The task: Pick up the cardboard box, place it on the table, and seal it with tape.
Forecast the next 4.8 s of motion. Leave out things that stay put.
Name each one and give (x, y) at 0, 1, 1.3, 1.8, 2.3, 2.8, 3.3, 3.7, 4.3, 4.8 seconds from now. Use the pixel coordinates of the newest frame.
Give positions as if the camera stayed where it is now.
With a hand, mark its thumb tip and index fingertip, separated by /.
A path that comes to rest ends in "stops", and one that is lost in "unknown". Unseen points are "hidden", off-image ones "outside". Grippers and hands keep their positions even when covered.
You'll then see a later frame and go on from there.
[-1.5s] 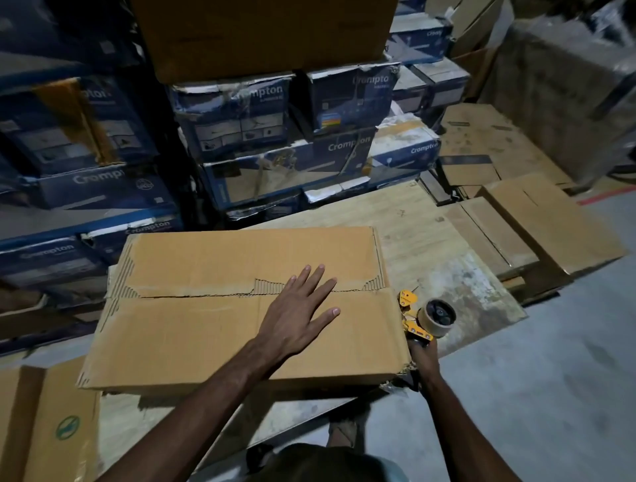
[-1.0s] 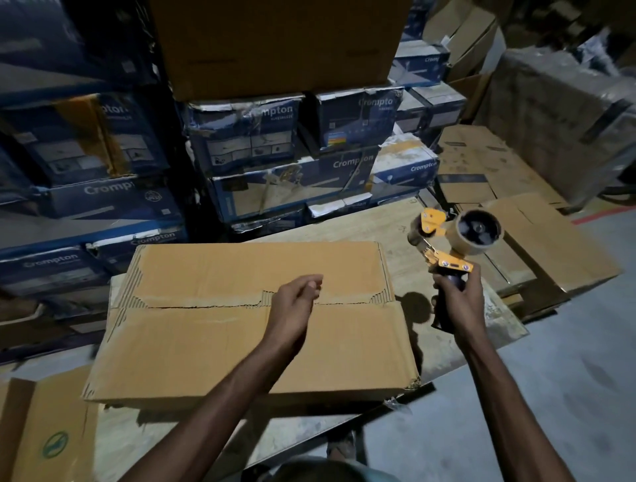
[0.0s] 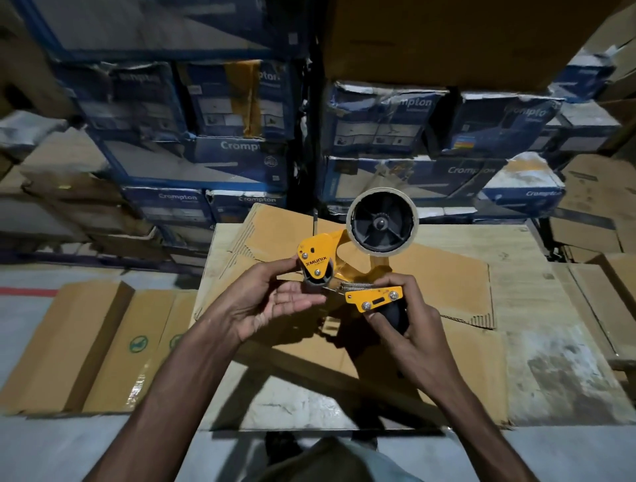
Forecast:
yellow tape dispenser with tape roll: (360, 258) (360, 269) (358, 274) (361, 272) (357, 281) (362, 270) (355, 266) (337, 268) (321, 270) (324, 246)
left hand: (299, 263)/(311, 270) (307, 285)/(315, 293) (300, 288)/(310, 289) (309, 299)/(321, 294) (310, 308)/(321, 307) (312, 309)/(318, 305) (300, 326)/(311, 324) (280, 320)/(290, 317) (263, 301)/(270, 298) (215, 255)/(219, 251)
right hand: (372, 312)/(376, 285) (362, 320)/(372, 293) (364, 325)/(371, 297) (369, 322)/(374, 295) (372, 329)/(376, 305) (376, 319)/(380, 294) (372, 312)/(375, 287) (352, 314)/(357, 291) (340, 314)/(338, 291) (353, 275)/(343, 259)

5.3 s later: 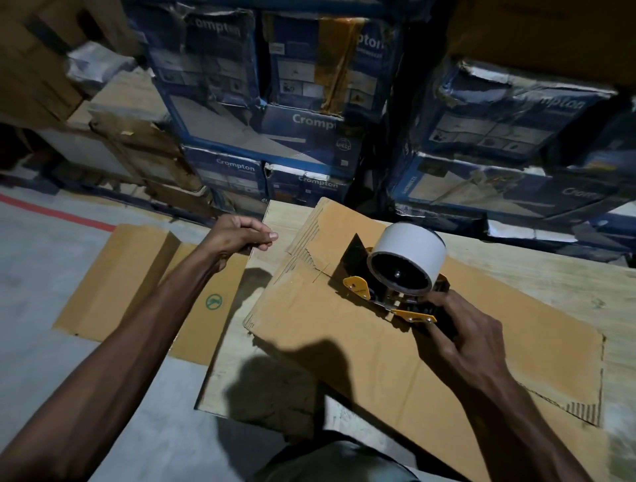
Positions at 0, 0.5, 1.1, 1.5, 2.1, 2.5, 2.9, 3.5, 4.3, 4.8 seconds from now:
long brown cardboard box: (412, 338) (412, 338) (412, 338) (412, 338) (412, 338) (412, 338) (412, 338) (412, 338) (420, 360) (446, 381)
yellow tape dispenser with tape roll: (396, 281) (392, 282) (387, 282) (385, 283) (390, 277) (384, 284) (388, 291) (472, 337) (462, 339) (492, 358)
left hand: (278, 240)/(271, 239) (280, 243)/(273, 241) (289, 259)/(287, 258) (288, 272)/(288, 273) (321, 295)/(308, 243) (331, 315)/(320, 254) (326, 306)/(320, 255) (322, 312)/(321, 257) (406, 358)/(394, 296) (401, 354)/(389, 297)
right hand: (425, 322)/(418, 300) (419, 324)/(414, 299) (417, 325)/(411, 301) (417, 324)/(409, 302) (418, 321)/(415, 296) (415, 328)/(411, 301) (427, 337)/(418, 305) (518, 392)/(504, 353) (508, 392)/(504, 361) (538, 413)/(529, 375)

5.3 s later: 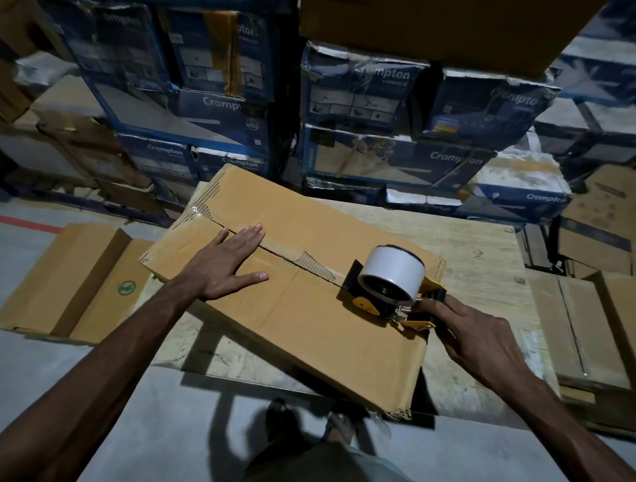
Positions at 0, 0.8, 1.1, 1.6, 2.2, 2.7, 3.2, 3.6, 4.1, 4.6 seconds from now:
long brown cardboard box: (296, 281) (296, 281) (273, 265) (233, 249) (236, 250) (235, 247) (232, 240) (220, 225) (228, 221) (233, 219)
yellow tape dispenser with tape roll: (393, 293) (406, 302) (379, 289) (334, 253) (376, 270) (379, 273) (368, 267) (335, 250) (387, 277) (356, 292)
left hand: (264, 272)/(261, 228) (376, 346)/(372, 294) (353, 327)/(352, 280) (302, 293)/(301, 246) (299, 290)/(297, 244) (348, 328)/(341, 272) (335, 311)/(334, 285) (314, 290)/(318, 265) (314, 291)/(316, 247) (318, 303)/(318, 247)
right hand: (438, 330)/(418, 305) (443, 346)/(426, 315) (412, 326)/(396, 298) (371, 288)/(357, 269) (418, 300)/(400, 284) (420, 308)/(401, 285) (403, 303)/(388, 284) (377, 283)/(367, 271) (425, 322)/(416, 306) (374, 327)/(368, 304)

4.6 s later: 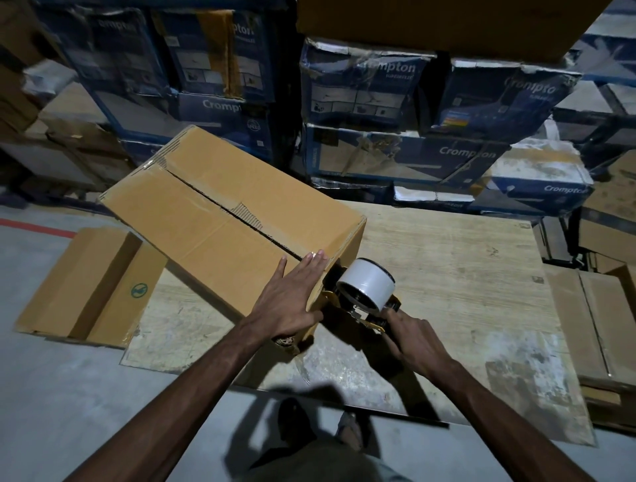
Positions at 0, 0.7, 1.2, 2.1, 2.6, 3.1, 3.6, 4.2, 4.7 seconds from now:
long brown cardboard box: (234, 229) (235, 226) (260, 228) (257, 251) (229, 247) (235, 250) stops
yellow tape dispenser with tape roll: (364, 298) (361, 295) (462, 259) (326, 262) (281, 260) (134, 301) (58, 341) (100, 331) (105, 312)
left hand: (324, 311)/(323, 253) (308, 309)/(322, 250) (315, 319)/(333, 271) (228, 372)/(227, 322) (183, 359)/(132, 311) (95, 365)/(101, 347) (52, 358)/(104, 357) (89, 356)/(121, 359) (88, 351)/(102, 356)
right hand: (383, 335)/(376, 311) (370, 334)/(371, 319) (423, 293)/(447, 281) (311, 299)/(326, 276) (261, 293)/(278, 274) (175, 340)/(154, 316) (117, 363)/(91, 345) (147, 363)/(126, 345) (146, 348)/(131, 324)

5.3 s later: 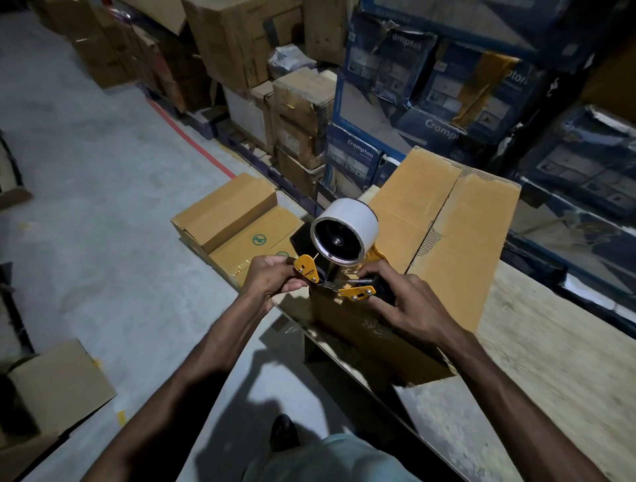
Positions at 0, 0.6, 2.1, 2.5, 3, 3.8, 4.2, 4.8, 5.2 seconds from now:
yellow tape dispenser with tape roll: (340, 254) (380, 279) (404, 309) (417, 317) (416, 318) (520, 377) (565, 401) (631, 416) outside
left hand: (301, 269)/(303, 269) (289, 264)/(286, 264) (303, 303)/(292, 297) (335, 309)/(347, 283) (342, 313)/(346, 283) (337, 308)/(347, 285) (355, 334)/(366, 304) (398, 359)/(426, 337) (405, 355)/(432, 336)
right hand: (368, 296)/(360, 272) (416, 325)/(412, 297) (428, 355)/(425, 318) (434, 358)/(430, 322) (434, 351)/(428, 319) (512, 405)/(509, 379) (524, 416)/(519, 386) (551, 426)/(536, 389) (623, 468)/(599, 433)

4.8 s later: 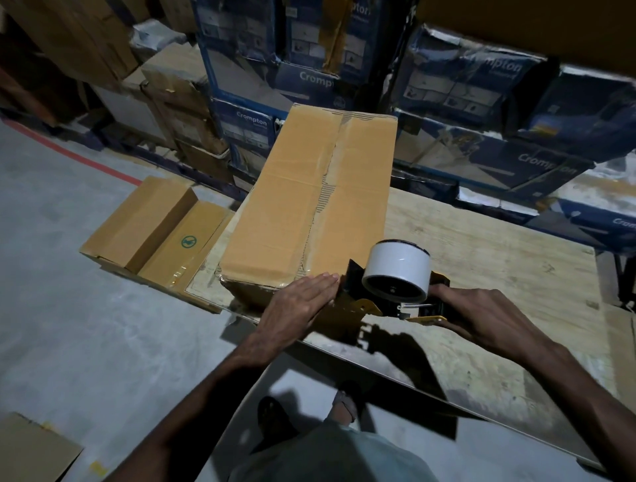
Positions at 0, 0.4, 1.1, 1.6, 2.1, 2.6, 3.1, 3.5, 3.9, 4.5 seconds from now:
yellow tape dispenser with tape roll: (396, 287) (468, 290) (445, 296) (455, 328) (452, 321) (391, 322) stops
left hand: (318, 309)/(334, 281) (321, 303)/(337, 279) (339, 300)/(340, 280) (337, 298)/(339, 279) (343, 303)/(343, 279) (252, 279)/(263, 258) (217, 283)/(236, 256) (227, 292)/(237, 259) (228, 278)/(238, 256) (292, 288)/(293, 284)
right hand: (430, 318)/(418, 293) (483, 330)/(470, 310) (435, 341)/(430, 332) (442, 376)/(433, 357) (420, 326)/(435, 325) (423, 329)/(437, 321) (371, 311)/(355, 271) (350, 307)/(353, 274) (350, 305)/(358, 272) (300, 287)/(303, 283)

